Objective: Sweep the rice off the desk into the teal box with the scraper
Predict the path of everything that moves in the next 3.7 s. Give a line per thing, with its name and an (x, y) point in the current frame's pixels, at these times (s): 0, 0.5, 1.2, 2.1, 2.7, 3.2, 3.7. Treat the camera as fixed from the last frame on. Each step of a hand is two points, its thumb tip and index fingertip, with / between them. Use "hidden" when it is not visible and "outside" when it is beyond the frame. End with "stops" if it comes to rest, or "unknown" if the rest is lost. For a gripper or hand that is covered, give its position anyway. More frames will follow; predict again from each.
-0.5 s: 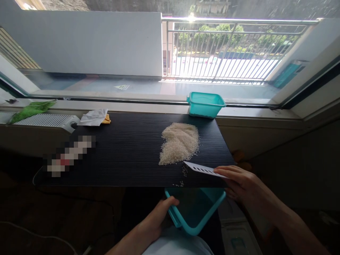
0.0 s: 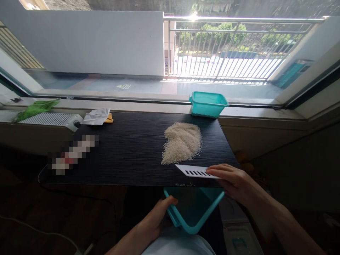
white slotted scraper: (198, 171) (214, 167) (216, 138) (223, 189) (208, 170) (203, 189) (191, 181)
teal plastic box: hidden (192, 207) (193, 207) (205, 209) (197, 208) (193, 207) (189, 207)
right hand: (219, 176)/(205, 174) (235, 173)/(223, 169) (225, 139)/(220, 141) (244, 198)/(231, 193) (224, 175)/(213, 174) (225, 194)/(209, 192) (211, 187)/(197, 186)

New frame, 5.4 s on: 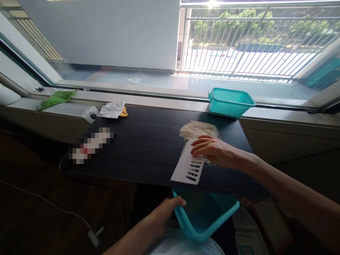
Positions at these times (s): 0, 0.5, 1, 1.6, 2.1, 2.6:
white slotted scraper: (190, 164) (188, 162) (200, 171) (200, 184) (189, 174) (239, 176)
teal plastic box: hidden hidden (204, 213) (202, 212) (197, 212) (205, 212)
pile of white rice: (199, 132) (201, 132) (202, 143) stops
right hand: (200, 152)/(192, 160) (195, 151)/(190, 158) (225, 170)/(211, 172) (227, 185)/(214, 189) (210, 176)/(202, 181) (259, 187)/(248, 187)

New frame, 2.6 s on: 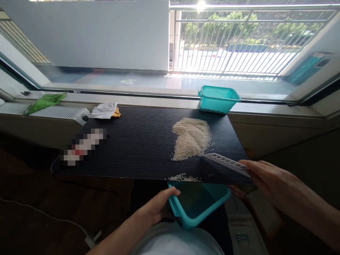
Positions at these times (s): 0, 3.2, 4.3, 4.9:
white slotted scraper: (226, 164) (232, 163) (223, 121) (238, 162)
teal plastic box: (198, 202) (217, 204) (212, 207) (222, 206)
left hand: (179, 190)/(178, 195) (195, 191)/(195, 196) (189, 192)/(188, 197) (202, 193)/(202, 198)
right hand: (243, 172)/(235, 173) (251, 171)/(238, 170) (225, 123)/(224, 123) (255, 170)/(242, 171)

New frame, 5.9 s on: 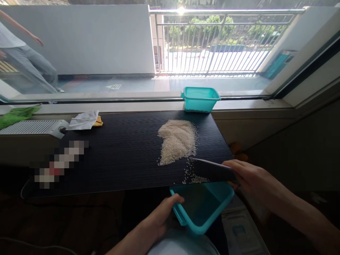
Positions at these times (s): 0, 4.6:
white slotted scraper: (212, 169) (195, 192)
teal plastic box: (202, 205) (183, 206)
left hand: (182, 197)/(183, 200) (165, 201)/(168, 199)
right hand: (231, 170)/(220, 171) (214, 187)/(205, 194)

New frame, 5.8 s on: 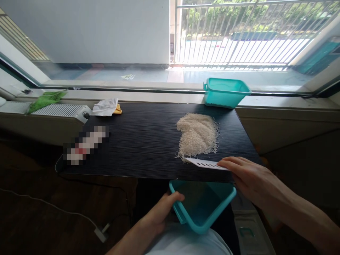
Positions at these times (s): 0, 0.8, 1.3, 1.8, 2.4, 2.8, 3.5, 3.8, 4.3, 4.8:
white slotted scraper: (208, 164) (200, 158) (211, 170) (221, 177) (226, 181) (218, 180) (205, 181) (199, 187) (214, 174) (209, 170)
right hand: (231, 169)/(217, 170) (221, 162)/(208, 165) (235, 175)/(221, 177) (243, 181)/(230, 182) (252, 196)/(234, 190) (242, 191)/(226, 190) (227, 186)/(214, 188) (224, 191)/(210, 196) (233, 176)/(221, 179) (230, 172)/(219, 176)

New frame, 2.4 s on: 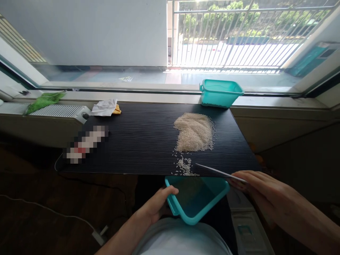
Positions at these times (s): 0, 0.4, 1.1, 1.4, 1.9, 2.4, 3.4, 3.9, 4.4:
white slotted scraper: (221, 174) (213, 173) (202, 174) (196, 180) (210, 167) (205, 164) (197, 179) (196, 187) (216, 150)
teal plastic box: (196, 198) (196, 198) (196, 199) (195, 200) (195, 200) (196, 199) (184, 196) (187, 196) (192, 197)
left hand: (177, 189)/(180, 190) (178, 190)/(179, 191) (177, 191)/(179, 189) (176, 192)/(178, 189) (176, 192)/(178, 190) (177, 190)/(178, 189) (162, 185)/(167, 187) (164, 184)/(170, 187) (170, 183)/(173, 186)
right hand: (244, 186)/(229, 182) (235, 181)/(222, 182) (222, 177)/(210, 181) (219, 182)/(206, 188) (226, 168)/(216, 172) (224, 165)/(215, 169) (217, 180)/(203, 182) (217, 183)/(201, 186) (234, 152)/(223, 151)

